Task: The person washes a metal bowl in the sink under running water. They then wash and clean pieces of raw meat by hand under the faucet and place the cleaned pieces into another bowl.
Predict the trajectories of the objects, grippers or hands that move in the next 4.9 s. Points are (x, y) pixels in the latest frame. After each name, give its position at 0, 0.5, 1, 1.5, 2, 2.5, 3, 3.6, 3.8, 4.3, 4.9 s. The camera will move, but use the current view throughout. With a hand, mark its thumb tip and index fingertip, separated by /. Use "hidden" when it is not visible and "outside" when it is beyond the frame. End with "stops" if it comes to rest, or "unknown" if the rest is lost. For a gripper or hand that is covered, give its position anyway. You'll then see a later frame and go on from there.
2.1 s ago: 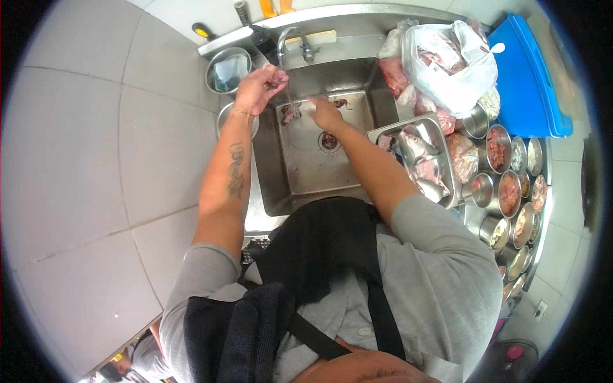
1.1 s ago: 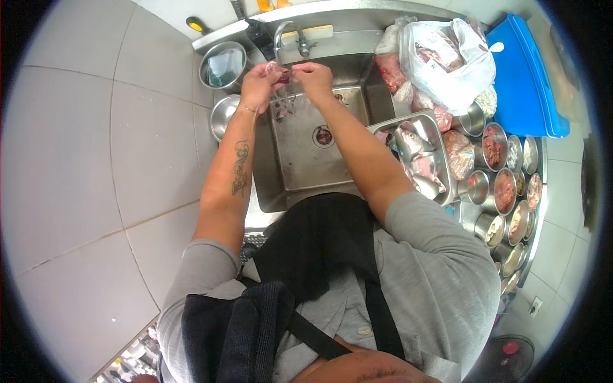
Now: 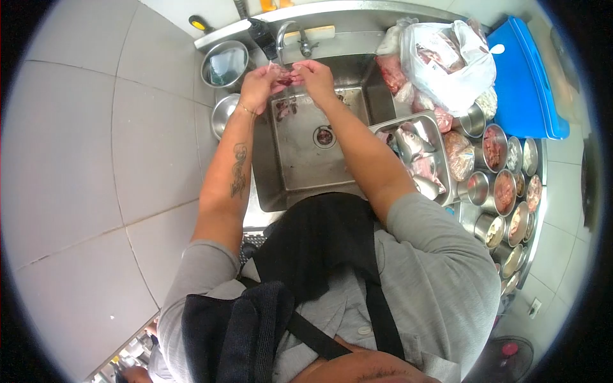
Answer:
pink piece of raw meat: (282, 75) (282, 78) (281, 81) (280, 80) (274, 72) (276, 73) (276, 73) (287, 81) (288, 84) (281, 87) (279, 89)
left hand: (278, 68)/(283, 71) (280, 74)/(285, 73) (281, 70)/(286, 74) (282, 77)/(286, 73) (276, 73)/(279, 68) (274, 73)/(277, 69) (274, 73)/(277, 69) (279, 83)/(276, 64) (284, 87)/(286, 77) (276, 76)/(282, 77) (276, 78)/(282, 83)
right hand: (296, 67)/(293, 64) (294, 73)/(294, 72) (284, 83)/(282, 82) (298, 70)/(294, 74) (290, 77)/(287, 78) (284, 83)/(288, 75) (285, 80)/(288, 75) (291, 73)/(286, 76) (292, 75)/(289, 78) (290, 83)/(288, 79) (285, 81)/(287, 73)

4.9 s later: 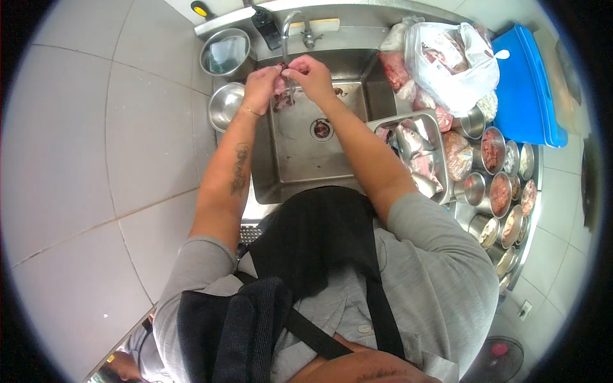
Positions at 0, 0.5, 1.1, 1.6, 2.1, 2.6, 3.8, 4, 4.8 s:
pink piece of raw meat: (282, 79) (278, 67) (280, 75) (288, 82) (293, 81) (281, 80) (295, 81) (293, 72) (281, 69)
left hand: (279, 67)/(285, 73) (274, 61)/(279, 71) (276, 72)/(278, 77) (284, 73)/(289, 78) (293, 80)/(296, 86) (276, 71)/(284, 75) (298, 69)/(300, 72) (292, 59)/(295, 66) (286, 63)/(285, 62)
right hand: (288, 72)/(290, 64) (282, 61)/(283, 58) (282, 72)/(284, 69) (292, 73)/(292, 76) (306, 78)/(308, 80) (328, 95)/(325, 93) (380, 183)/(382, 168) (319, 92)/(324, 76) (313, 62)/(310, 64)

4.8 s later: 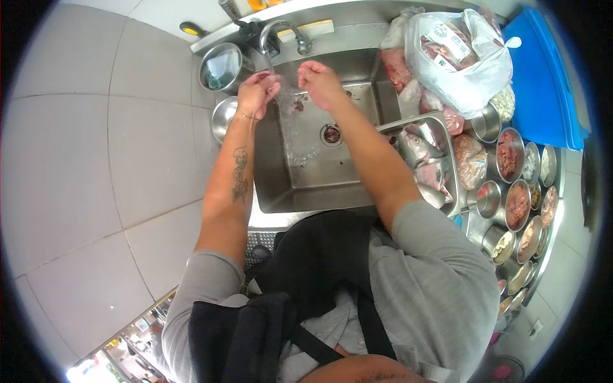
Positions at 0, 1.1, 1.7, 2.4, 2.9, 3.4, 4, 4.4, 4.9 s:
pink piece of raw meat: (269, 82) (274, 87) (276, 87) (281, 82) (281, 73) (276, 80) (288, 75) (287, 78) (280, 84)
left hand: (273, 76)/(273, 74) (264, 85)/(272, 83) (264, 86)/(273, 84) (268, 80)/(276, 78) (266, 72)/(274, 74) (258, 73)/(267, 77) (280, 84)/(283, 79) (277, 83)/(281, 80) (273, 87)/(268, 75)
right hand: (299, 72)/(297, 74) (279, 81)/(275, 79) (279, 83)/(277, 82) (287, 76)/(283, 75) (286, 71)/(283, 69) (277, 73)/(274, 75) (286, 68)/(281, 70) (285, 85)/(280, 73) (281, 84)/(281, 81)

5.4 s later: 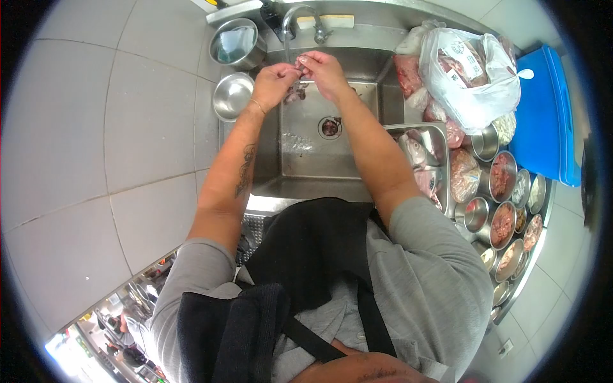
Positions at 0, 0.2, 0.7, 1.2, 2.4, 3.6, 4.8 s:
pink piece of raw meat: (300, 69) (291, 83) (225, 88) (237, 100) stops
pink and dark red piece of raw meat: (295, 94) (295, 94) (295, 94) (295, 94) (298, 93) (302, 69) (289, 66)
left hand: (296, 74)/(299, 73) (297, 78)/(299, 83) (235, 87)/(232, 84) (249, 146)/(247, 140) (279, 100)/(276, 84) (283, 67)/(286, 63) (269, 62)/(275, 60)
right hand: (302, 58)/(298, 60) (309, 55)/(304, 55) (316, 107)/(317, 104) (296, 90)/(299, 92) (285, 97)/(281, 92) (296, 67)/(295, 66) (310, 67)/(309, 71)

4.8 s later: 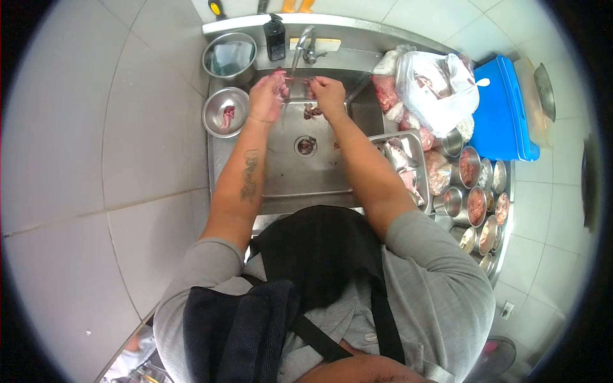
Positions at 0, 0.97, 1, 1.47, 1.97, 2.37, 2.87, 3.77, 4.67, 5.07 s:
pink and dark red piece of raw meat: (281, 84) (289, 85) (289, 84) (286, 86) (279, 87) (292, 91) (293, 89) (285, 86) (275, 82) (286, 75)
left hand: (277, 76)/(281, 75) (286, 72)/(294, 73) (287, 73)/(294, 73) (284, 76)/(287, 75) (275, 77)/(282, 78) (289, 80)/(297, 88) (296, 88)/(294, 88) (282, 72)/(286, 73) (274, 75)/(277, 72) (288, 72)/(293, 67)
right hand: (313, 83)/(310, 87) (298, 78)/(293, 74) (298, 78)/(293, 75) (303, 83)/(297, 83) (313, 105)/(315, 99) (295, 82)/(296, 77) (297, 85)/(298, 83) (311, 85)/(312, 80) (323, 90)/(322, 88) (296, 81)/(299, 75)

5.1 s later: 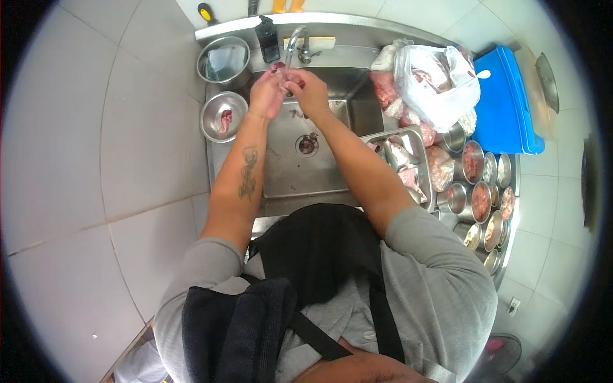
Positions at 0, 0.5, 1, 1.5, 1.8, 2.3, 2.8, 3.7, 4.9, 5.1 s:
pink and dark red piece of raw meat: (281, 77) (282, 86) (279, 78) (281, 83) (286, 93) (285, 111) (277, 106) (282, 110) (268, 103) (260, 108)
left hand: (281, 74)/(286, 69) (280, 83)/(281, 77) (275, 76)/(278, 70) (280, 85)/(277, 73) (283, 91)/(284, 83) (286, 96)/(290, 103) (272, 92)/(282, 94) (287, 104)/(292, 104) (267, 99)/(270, 97) (261, 102)/(265, 101)
right hand: (289, 82)/(292, 76) (304, 80)/(303, 78) (289, 88)/(291, 79) (301, 83)/(302, 81) (296, 90)/(295, 89) (305, 86)/(305, 82) (284, 102)/(282, 99) (314, 73)/(309, 75) (291, 91)/(290, 92) (318, 65)/(313, 61)

